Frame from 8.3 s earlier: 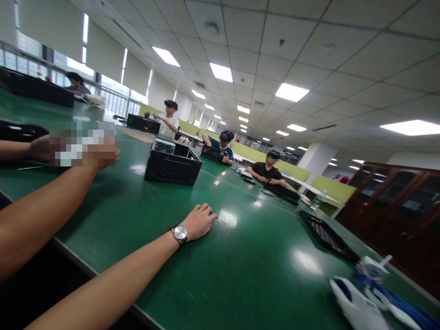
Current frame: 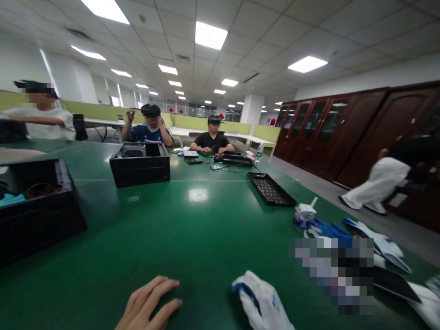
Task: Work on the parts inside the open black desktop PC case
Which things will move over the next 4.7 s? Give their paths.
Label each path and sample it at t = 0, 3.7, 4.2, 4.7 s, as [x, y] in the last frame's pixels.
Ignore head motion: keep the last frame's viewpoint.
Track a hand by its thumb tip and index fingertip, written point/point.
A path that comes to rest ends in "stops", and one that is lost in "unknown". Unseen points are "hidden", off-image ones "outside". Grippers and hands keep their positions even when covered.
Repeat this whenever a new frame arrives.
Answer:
left hand: [160, 309]/[179, 297] [159, 321]/[184, 310] [160, 326]/[183, 318] [140, 281]/[161, 266]

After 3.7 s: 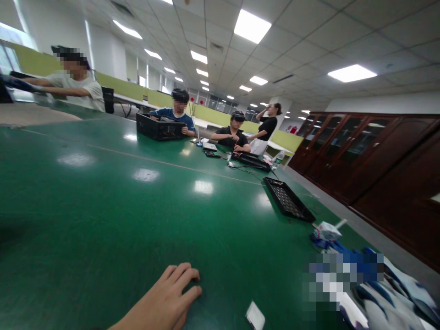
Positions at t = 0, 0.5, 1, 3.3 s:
open black PC case with grey power supply: [161, 126] [161, 126] [161, 126] [141, 251]
left hand: [178, 298]/[200, 295] [179, 303]/[200, 302] [169, 258]/[189, 249] [84, 301]/[124, 257]

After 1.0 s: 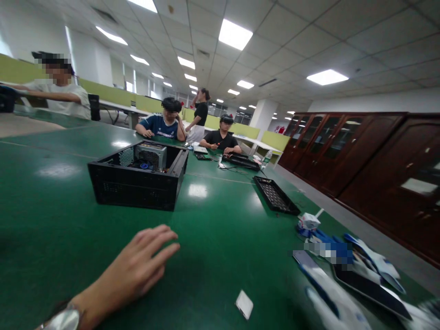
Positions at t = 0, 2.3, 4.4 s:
open black PC case with grey power supply: [140, 173] [124, 262] [19, 254]
left hand: [161, 255]/[179, 245] [78, 300]/[116, 258] outside/[11, 270]

